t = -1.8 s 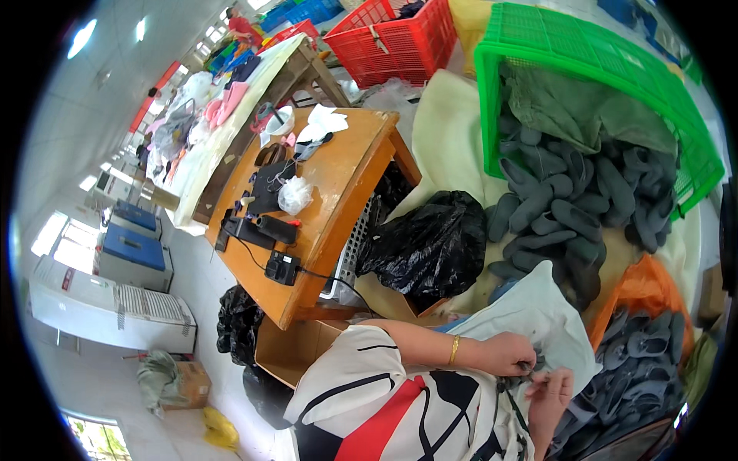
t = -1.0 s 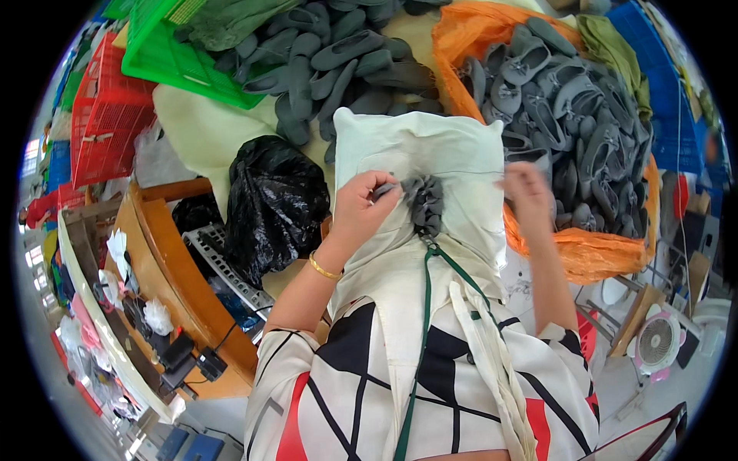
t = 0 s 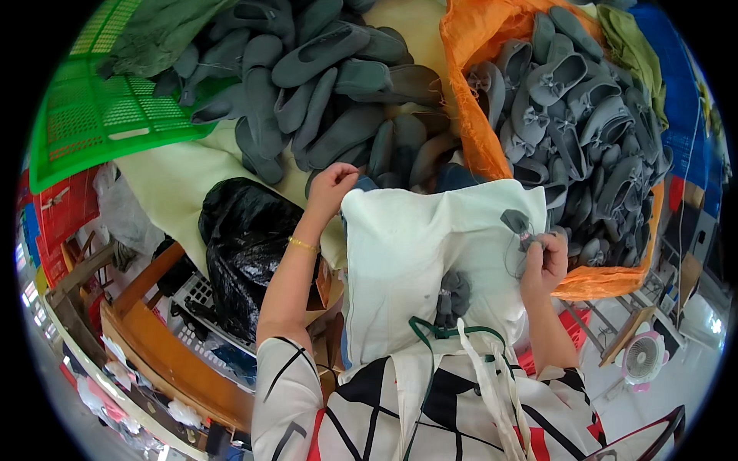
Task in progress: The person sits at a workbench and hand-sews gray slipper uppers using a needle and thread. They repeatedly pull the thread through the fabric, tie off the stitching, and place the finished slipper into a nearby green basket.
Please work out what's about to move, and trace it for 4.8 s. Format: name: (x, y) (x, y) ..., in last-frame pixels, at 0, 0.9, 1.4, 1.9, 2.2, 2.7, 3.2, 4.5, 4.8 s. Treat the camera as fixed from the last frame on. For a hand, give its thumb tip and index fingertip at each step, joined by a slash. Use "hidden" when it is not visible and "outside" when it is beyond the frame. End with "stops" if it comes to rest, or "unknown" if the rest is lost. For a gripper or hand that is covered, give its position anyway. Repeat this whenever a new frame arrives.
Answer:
gray fabric bow: (518, 226) (523, 237) (518, 239) (509, 238) (508, 218) (534, 269) (465, 290) (377, 336) (376, 337)
gray slipper: (432, 159) (432, 159) (432, 159) (426, 154) (406, 133) (414, 220) (385, 301) (388, 331) (385, 333)
needle and thread: (520, 249) (523, 257) (521, 260) (515, 259) hidden hidden hidden (573, 280) (510, 280)
gray slipper: hidden (372, 144) (310, 99) (299, 99) stops
gray slipper: hidden (387, 189) (344, 136) (338, 154) (338, 154) hidden hidden hidden hidden
left hand: (358, 176)/(356, 174) (375, 172)/(356, 155) (322, 112)/(293, 95) (417, 179)/(417, 173) (407, 159)/(403, 154) (481, 245)/(446, 240) (456, 343)/(458, 317) (381, 324)/(385, 305) (384, 327)/(384, 308)
right hand: (531, 246)/(535, 244) (531, 252)/(540, 244) (529, 256)/(535, 244) (521, 253)/(529, 244) (523, 236)/(527, 234) (550, 277)/(542, 253) (473, 298)/(470, 278) (591, 277)/(593, 271) (515, 288)/(512, 280)

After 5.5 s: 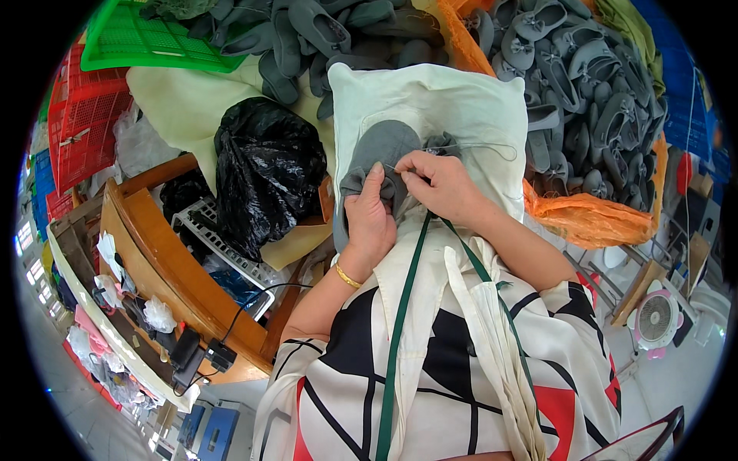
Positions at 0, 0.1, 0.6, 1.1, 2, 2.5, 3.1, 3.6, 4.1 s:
gray fabric bow: (367, 184) (367, 184) (370, 187) (367, 186) (368, 183) (385, 170) (443, 162) (425, 166) (430, 173)
gray slipper: (374, 173) (374, 173) (374, 176) (374, 173) (368, 177) (369, 174) (436, 149) stops
needle and thread: (395, 169) (395, 169) (394, 169) (393, 169) (383, 154) (423, 136) (617, 185) (642, 206) (519, 159)
left hand: (376, 167)/(380, 167) (376, 167)/(380, 167) (380, 169)/(384, 168) (376, 165)/(384, 168) (396, 175)/(391, 158) (413, 169)/(412, 163) (445, 173)/(445, 164) (440, 178)/(432, 180) (427, 178)/(434, 179)
right hand: (409, 177)/(405, 171) (409, 177)/(405, 171) (406, 175)/(403, 171) (408, 176)/(400, 167) (393, 158)/(395, 151) (430, 127)/(430, 138) (640, 193)/(635, 195) (655, 204)/(650, 204) (524, 166)/(520, 160)

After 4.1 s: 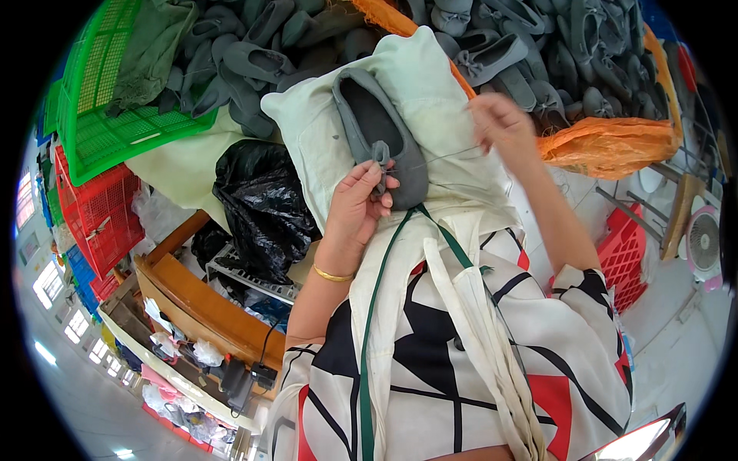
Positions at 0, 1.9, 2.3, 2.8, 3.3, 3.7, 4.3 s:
gray fabric bow: (379, 161) (410, 166) (411, 166) (412, 167) (403, 169) (405, 184) (388, 193)
gray slipper: (381, 136) (375, 129) (375, 128) (375, 129) (369, 131) (368, 124) (378, 142)
needle and thread: (470, 108) (411, 177) (413, 177) (413, 178) hidden hidden hidden
left hand: (375, 168)/(388, 164) (399, 179)/(400, 169) (399, 178)/(399, 169) (400, 180)/(399, 171) (400, 181)/(403, 178) (397, 178)/(397, 174) (386, 188)/(382, 180)
right hand: (479, 114)/(473, 108) (412, 178)/(412, 180) (418, 180)/(412, 180) (419, 180)/(415, 181) (399, 175)/(401, 158) (396, 164)/(391, 166) (390, 173)/(393, 167)

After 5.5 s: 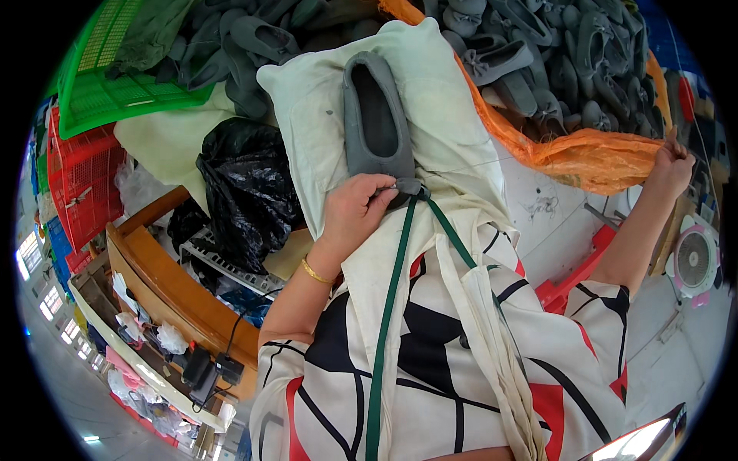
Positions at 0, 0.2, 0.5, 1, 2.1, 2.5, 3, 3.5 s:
needle and thread: (671, 138) (629, 104) (416, 156) (403, 171) (389, 170) (388, 166) (379, 174) hidden
right hand: (687, 148)/(681, 151) (648, 109)/(641, 105) (431, 156)/(423, 150) (417, 174)/(410, 167) (393, 168)/(407, 155) (388, 166)/(391, 152) (389, 166)/(390, 154) (375, 170)/(379, 167)

